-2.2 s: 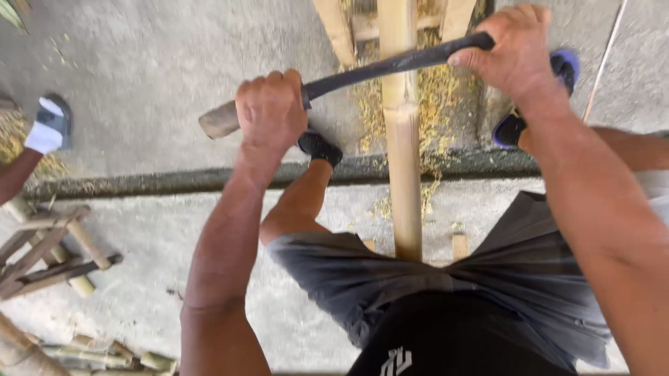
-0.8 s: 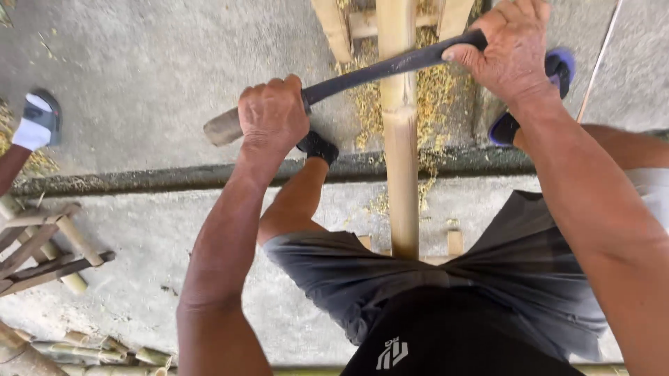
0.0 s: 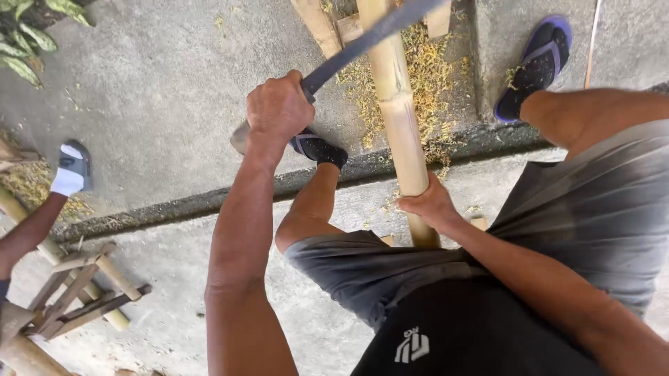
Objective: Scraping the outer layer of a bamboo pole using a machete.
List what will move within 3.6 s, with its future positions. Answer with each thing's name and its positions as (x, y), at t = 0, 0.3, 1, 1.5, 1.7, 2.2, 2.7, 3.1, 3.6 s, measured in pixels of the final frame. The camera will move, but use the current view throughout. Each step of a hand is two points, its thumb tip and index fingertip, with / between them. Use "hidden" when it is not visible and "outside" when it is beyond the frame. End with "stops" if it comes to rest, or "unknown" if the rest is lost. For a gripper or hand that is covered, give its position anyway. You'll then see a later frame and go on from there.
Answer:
machete with wooden handle: (343, 57) (349, 72) (349, 79) (346, 63) (340, 85) (342, 79) (346, 80) (349, 92) (347, 79)
left hand: (303, 96)/(297, 91) (304, 102)/(301, 96) (322, 122)/(310, 118) (288, 92)/(283, 80) (285, 97)/(284, 92) (291, 85)/(293, 79) (289, 92)/(287, 88) (284, 117)/(294, 107) (286, 104)/(288, 97)
right hand: (394, 205)/(411, 174) (398, 195)/(421, 172) (397, 193)/(417, 173) (433, 55)/(444, 31) (428, 89)/(440, 84) (431, 84)/(447, 83) (446, 63)/(459, 65) (436, 58)/(464, 75) (434, 34)/(456, 23)

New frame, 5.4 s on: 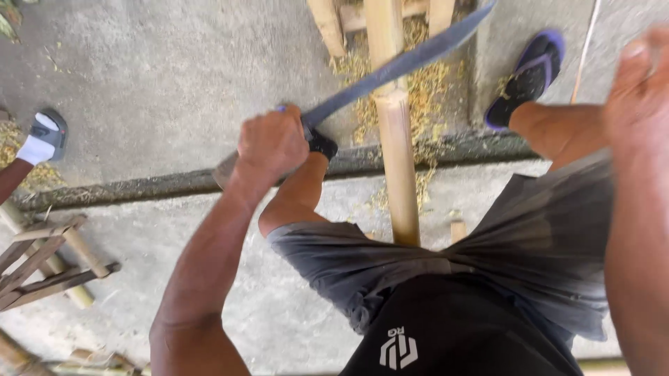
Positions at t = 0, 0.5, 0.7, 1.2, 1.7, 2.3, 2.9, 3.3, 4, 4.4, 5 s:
machete with wooden handle: (355, 91) (370, 98) (374, 101) (368, 99) (372, 87) (368, 83) (370, 90) (370, 109) (301, 124) (283, 145) (390, 87)
pale scraped bamboo pole: (392, 100) (392, 100) (392, 100) (392, 100) (392, 100) (392, 100) (392, 100) (392, 100) (411, 66) (427, 60) (420, 48)
left hand: (300, 129)/(293, 121) (313, 142)/(303, 128) (324, 144)/(303, 131) (313, 135)/(305, 127) (304, 110)/(303, 101) (304, 98)/(301, 100) (304, 93)/(301, 100) (310, 93)/(307, 84) (348, 207)/(334, 202) (343, 212)/(330, 210) (357, 146)/(349, 136)

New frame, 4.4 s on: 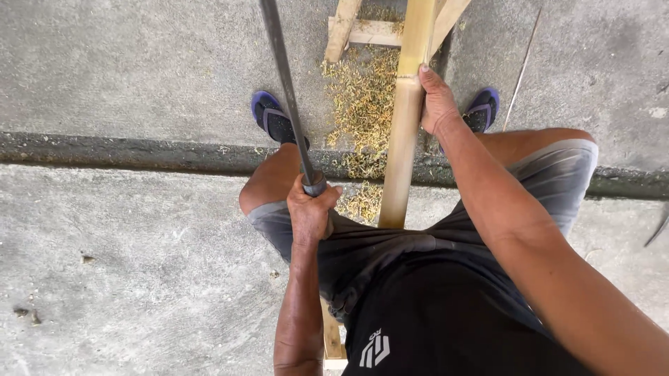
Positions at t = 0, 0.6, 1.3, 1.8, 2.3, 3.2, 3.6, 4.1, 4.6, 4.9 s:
machete with wooden handle: (292, 110) (395, 86) (402, 77) (400, 76) (405, 65) (375, 203) (378, 213) (381, 207) stops
pale scraped bamboo pole: (410, 82) (395, 82) stops
left hand: (338, 188)/(325, 185) (353, 133)/(347, 123) (346, 106)/(345, 99) (345, 92)/(346, 89) (348, 86)/(348, 84) (372, 273)/(362, 250) (386, 275)/(377, 260) (391, 274)/(382, 251) (387, 272)/(381, 252) (388, 266)/(382, 249)
right hand: (422, 67)/(411, 68) (447, 66)/(441, 55) outside/(497, 3) (512, 5)/(497, 18) unknown

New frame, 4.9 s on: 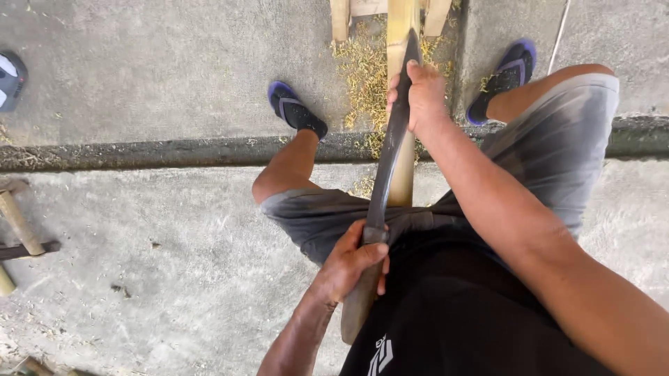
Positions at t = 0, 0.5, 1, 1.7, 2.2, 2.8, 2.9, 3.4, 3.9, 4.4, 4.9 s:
machete with wooden handle: (383, 180) (383, 187) (381, 176) (381, 177) (360, 177) (366, 172) (366, 171) (368, 178) (373, 182) (378, 178) (376, 174)
left hand: (386, 242)/(385, 225) (380, 252)/(380, 238) (381, 242)/(382, 228) (383, 242)/(381, 227) (348, 276)/(324, 217) (361, 271)/(341, 215) (361, 268)/(340, 210) (369, 281)/(343, 221) (375, 288)/(356, 226) (384, 281)/(362, 219) (380, 278)/(361, 219)
right hand: (413, 56)/(406, 67) (412, 69)/(408, 78) (408, 57)/(402, 67) (409, 56)/(403, 65) (385, 66)/(379, 66) (389, 59)/(384, 72) (385, 56)/(380, 72) (384, 60)/(377, 72) (388, 62)/(380, 78) (384, 56)/(378, 76) (386, 50)/(378, 70)

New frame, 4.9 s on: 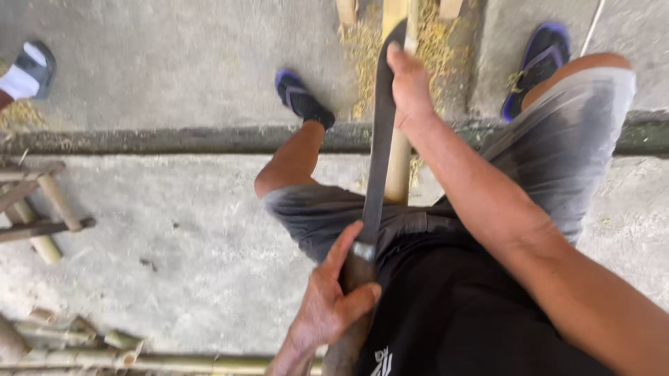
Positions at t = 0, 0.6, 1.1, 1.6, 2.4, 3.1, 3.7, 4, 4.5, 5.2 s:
machete with wooden handle: (376, 180) (377, 173) (368, 177) (367, 166) (362, 171) (367, 190) (367, 186) (369, 183) (370, 178) (370, 169)
left hand: (372, 290)/(359, 227) (371, 285)/(354, 221) (358, 277)/(344, 217) (351, 270)/(339, 212) (343, 268)/(334, 210) (360, 293)/(345, 233) (363, 289)/(347, 232) (363, 283)/(347, 223) (369, 277)/(351, 216) (370, 273)/(350, 213)
right hand: (391, 45)/(385, 65) (392, 44)/(388, 58) (391, 52)/(386, 64) (393, 43)/(388, 60) (394, 49)/(388, 61) (387, 66)/(383, 74) (389, 59)/(385, 69) (389, 54)/(386, 62) (388, 47)/(385, 63) (386, 45)/(383, 57)

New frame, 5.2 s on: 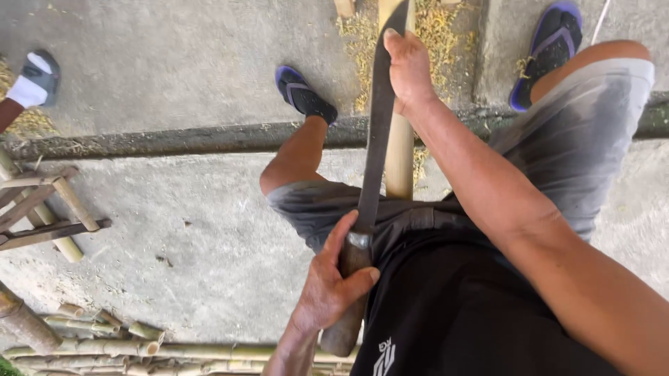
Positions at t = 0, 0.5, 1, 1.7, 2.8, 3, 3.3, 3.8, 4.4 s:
machete with wooden handle: (372, 169) (375, 171) (350, 173) (373, 202) (381, 191) (384, 179) (382, 185) (383, 184) (384, 149)
left hand: (373, 277)/(353, 216) (375, 275)/(355, 216) (353, 269)/(332, 224) (373, 290)/(349, 246) (384, 300)/(364, 237) (387, 292)/(364, 231) (386, 292)/(364, 232) (388, 288)/(367, 226) (388, 252)/(369, 195)
right hand: (386, 38)/(384, 51) (389, 35)/(385, 49) (358, 41)/(362, 58) (398, 95)/(417, 60) (395, 72)/(396, 53) (395, 66)/(402, 51) (393, 62)/(386, 51) (393, 56)/(386, 45) (396, 16)/(381, 17)

